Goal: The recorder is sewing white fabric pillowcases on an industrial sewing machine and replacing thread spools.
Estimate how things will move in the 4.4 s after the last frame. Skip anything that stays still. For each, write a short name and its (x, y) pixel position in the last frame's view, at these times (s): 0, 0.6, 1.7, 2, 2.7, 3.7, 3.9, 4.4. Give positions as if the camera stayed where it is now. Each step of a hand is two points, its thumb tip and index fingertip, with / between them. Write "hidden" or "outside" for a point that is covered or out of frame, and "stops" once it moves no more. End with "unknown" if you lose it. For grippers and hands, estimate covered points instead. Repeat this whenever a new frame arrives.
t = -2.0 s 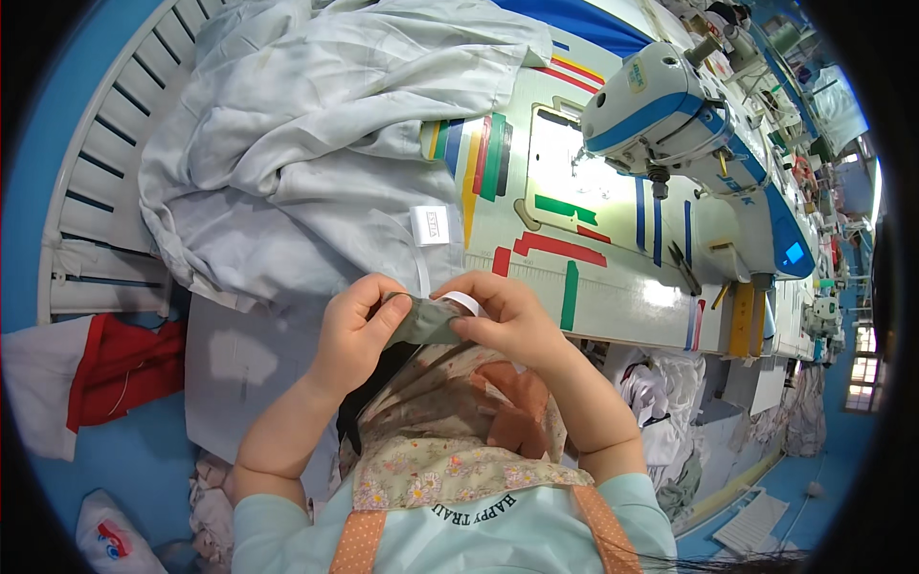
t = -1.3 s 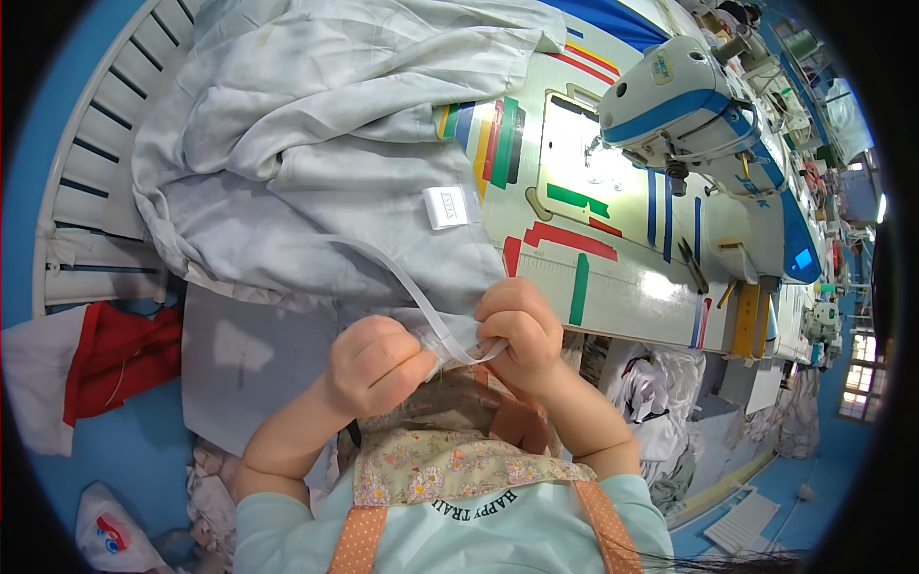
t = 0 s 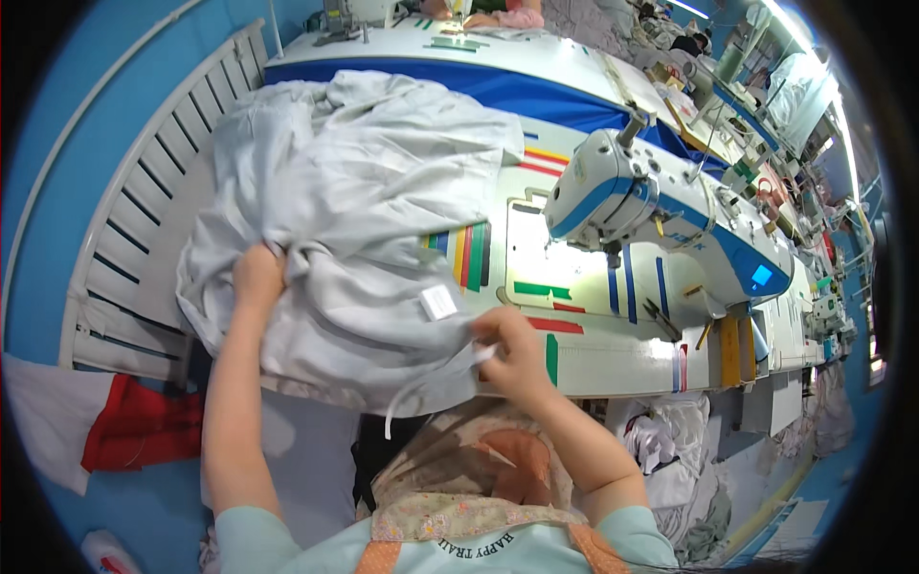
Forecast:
pale grey-white fabric piece: (359, 237) (398, 231) (446, 331) (404, 439) (602, 410) (699, 518) stops
left hand: (289, 254)/(271, 256) (344, 259)/(318, 217) (371, 439)/(363, 406) (341, 467)/(344, 446) outside/(678, 550) (440, 451)/(441, 447) (447, 449)/(448, 445) (463, 442)/(462, 436)
right hand: (481, 349)/(476, 323) (369, 416)/(347, 404) (415, 303)/(430, 254) (430, 495)/(405, 464) (643, 573)/outside (700, 345)/(704, 340) (695, 342)/(695, 334) (659, 334)/(663, 330)

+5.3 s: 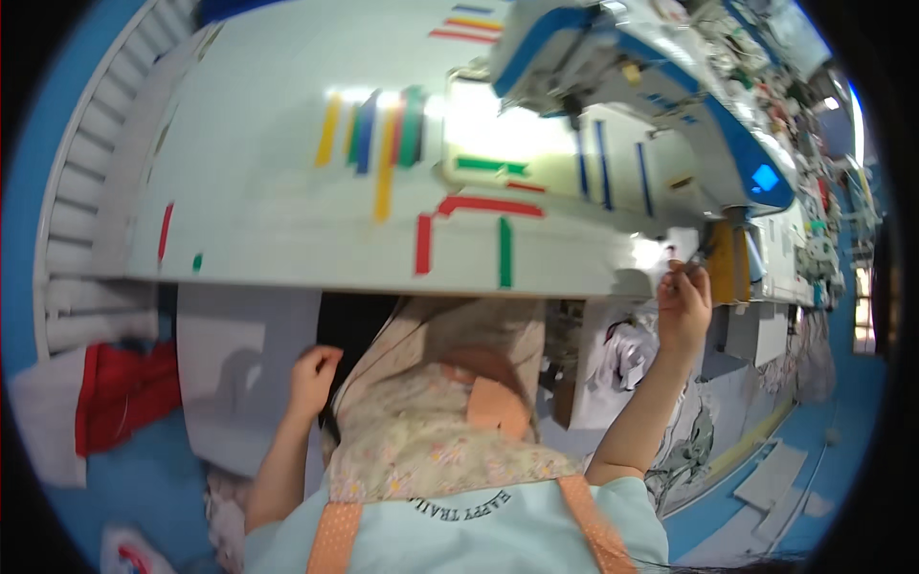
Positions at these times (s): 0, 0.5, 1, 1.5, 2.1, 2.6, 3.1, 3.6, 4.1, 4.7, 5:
black thread snips: (692, 263) (652, 326) (660, 348) (667, 372) (637, 245) (679, 259) (718, 273) (752, 288) (799, 231) (837, 148) (847, 129)
thin pale pink thread spool: (670, 61) (670, 61) (670, 61) (670, 61) (670, 61) (670, 61) (670, 61) (657, 68) (664, 21) (647, 11) outside
left hand: (334, 357)/(337, 354) (334, 426)/(335, 422) (305, 402)/(311, 406) (364, 263)/(383, 255) (396, 255)/(429, 226) (375, 289)/(405, 259) outside (646, 90)/(648, 71) (639, 23)/(627, 15) (625, 24)/(619, 10) outside
right hand: (681, 279)/(687, 263) (664, 313)/(659, 295) (646, 307)/(637, 316) (638, 347)/(629, 347) (614, 268)/(619, 245) (605, 278)/(604, 263) (635, 282)/(637, 266) (730, 300)/(729, 303) (772, 244)/(767, 246) (821, 178)/(808, 173) unknown

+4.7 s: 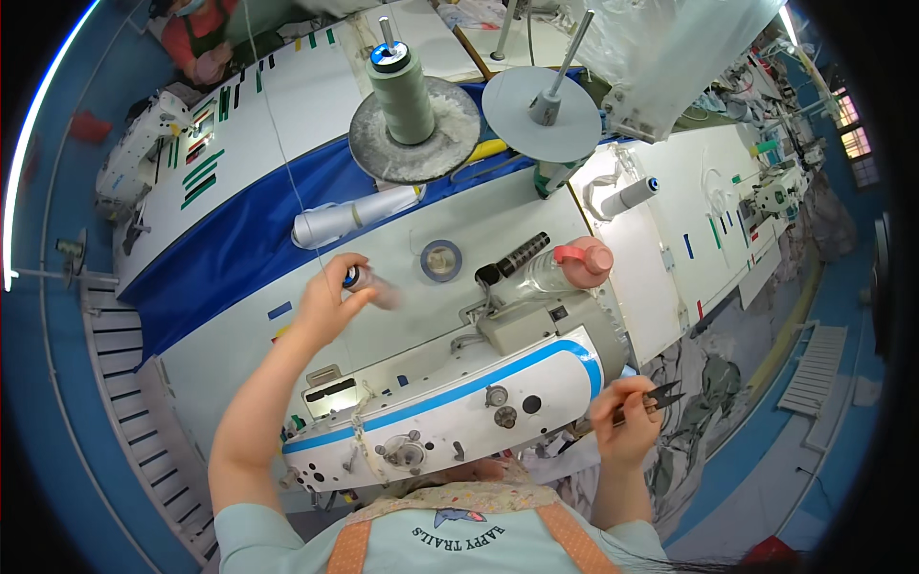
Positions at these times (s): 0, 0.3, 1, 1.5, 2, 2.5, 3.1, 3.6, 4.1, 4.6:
black thread snips: (649, 402) (642, 428) outside (288, 422) (329, 262) (392, 182) (425, 174) (322, 190) (190, 383) (194, 484)
thin pale pink thread spool: (368, 286) (296, 301) (295, 344) (261, 379) (244, 345) (225, 348) (228, 349) (227, 352) (193, 396) (195, 479)
thick pale pink thread spool: (394, 178) (394, 178) (394, 178) (394, 178) (394, 178) (394, 176) (425, 177) (321, 193) (187, 385) (189, 482)
left hand: (367, 291)/(359, 257) (301, 254)/(293, 242) (294, 314)/(298, 297) (245, 357)/(256, 349) (228, 334)/(238, 323) (217, 338)/(231, 332) (235, 359)/(230, 339) (237, 355)/(224, 339) (203, 394)/(185, 378) (207, 479)/(185, 465)
right hand: (637, 396)/(614, 392) (604, 504)/(509, 532) outside (261, 422)/(256, 419) (331, 268)/(340, 265) (394, 195)/(403, 181) (429, 177)/(422, 163) (324, 199)/(313, 182) (201, 394)/(178, 375) (206, 489)/(176, 472)

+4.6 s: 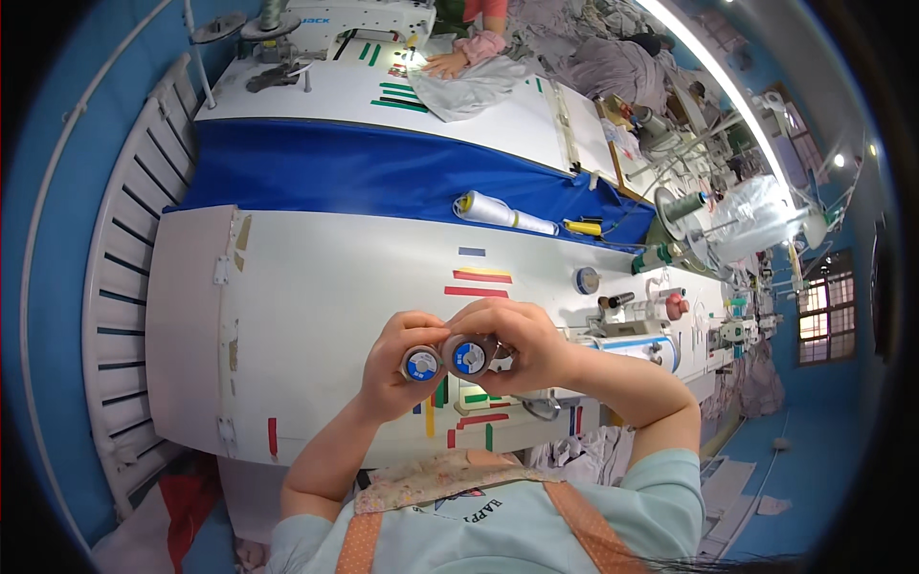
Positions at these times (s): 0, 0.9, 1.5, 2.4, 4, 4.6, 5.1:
black thread snips: (503, 354) (620, 459) (684, 420) (755, 384) (713, 358) (709, 359) (713, 366)
thin pale pink thread spool: (421, 364) (559, 463) (502, 422) (689, 380) (512, 283) (569, 290) (547, 287)
thick pale pink thread spool: (467, 356) (608, 460) (672, 416) (738, 401) (693, 370) (689, 371) (693, 379)
left hand: (448, 367)/(447, 336) (549, 468)/(563, 442) (385, 384)/(373, 325) (682, 384)/(666, 370) (494, 290)/(497, 269) (548, 290)/(545, 267) (531, 292)/(535, 275)
right hand: (477, 372)/(460, 335) (601, 472)/(611, 446) (676, 414)/(680, 409) (752, 408)/(742, 381) (705, 367)/(698, 349) (704, 369)/(693, 352) (709, 377)/(697, 359)

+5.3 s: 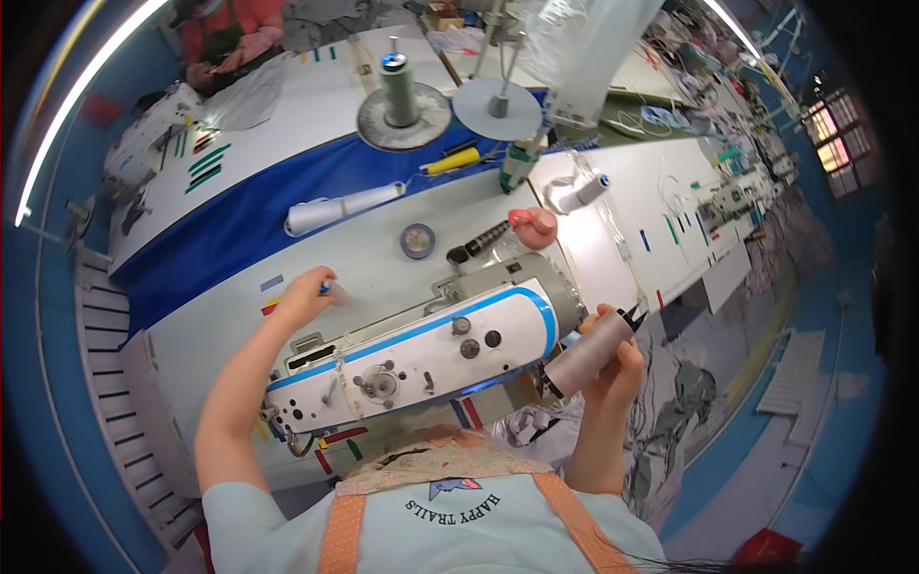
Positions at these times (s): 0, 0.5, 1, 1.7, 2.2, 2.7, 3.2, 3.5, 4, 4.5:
black thread snips: (633, 319) (663, 321) (669, 327) (648, 344) (595, 264) (523, 179) (520, 150) (504, 235) (556, 277) (536, 206)
thin pale pink thread spool: (333, 291) (409, 390) (559, 380) (575, 381) (597, 383) hidden hidden hidden hidden hidden
thick pale pink thread spool: (587, 353) (619, 347) (624, 344) (603, 366) (399, 420) (56, 402) (98, 355) (133, 380) (167, 409) (118, 383)
left hand: (332, 299)/(331, 280) (352, 419)/(337, 362) (550, 386)/(551, 370) (551, 414)/(558, 394) (435, 462)/(404, 387) (74, 460)/(51, 336) (99, 400)/(103, 302) (140, 420)/(136, 329) (171, 436)/(173, 365) (119, 412)/(116, 336)
right hand: (624, 341)/(600, 307) (658, 341)/(631, 310) (659, 338)/(640, 313) (632, 367)/(618, 338) (454, 419)/(448, 374) (493, 177)/(491, 171) (504, 141)/(486, 123) (482, 249)/(467, 233) (532, 281)/(523, 282) (511, 209)/(501, 209)

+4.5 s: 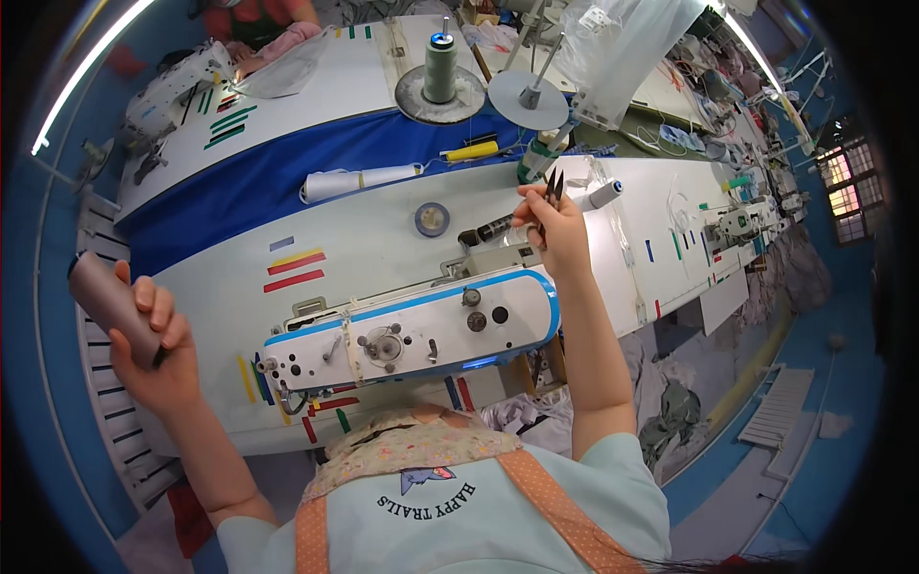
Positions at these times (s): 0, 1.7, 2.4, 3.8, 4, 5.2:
black thread snips: (553, 195) (457, 133) (457, 150) outside (550, 47) (536, 90)
thick pale pink thread spool: (118, 309) (286, 167) (326, 41) (361, 4) outside (437, 61)
green thread spool: (439, 69) (439, 69) (439, 69) outside (504, 50) (495, 96)
left hand: (114, 338)/(124, 262) (275, 164)/(307, 148) (342, 47)/(339, 29) (372, 29)/outside (422, 19)/outside (439, 81)/(440, 38)
right hand: (529, 195)/(519, 193) (430, 133)/(419, 126) (431, 165)/(421, 170) outside (494, 44)/(509, 29) (486, 96)/(503, 72)

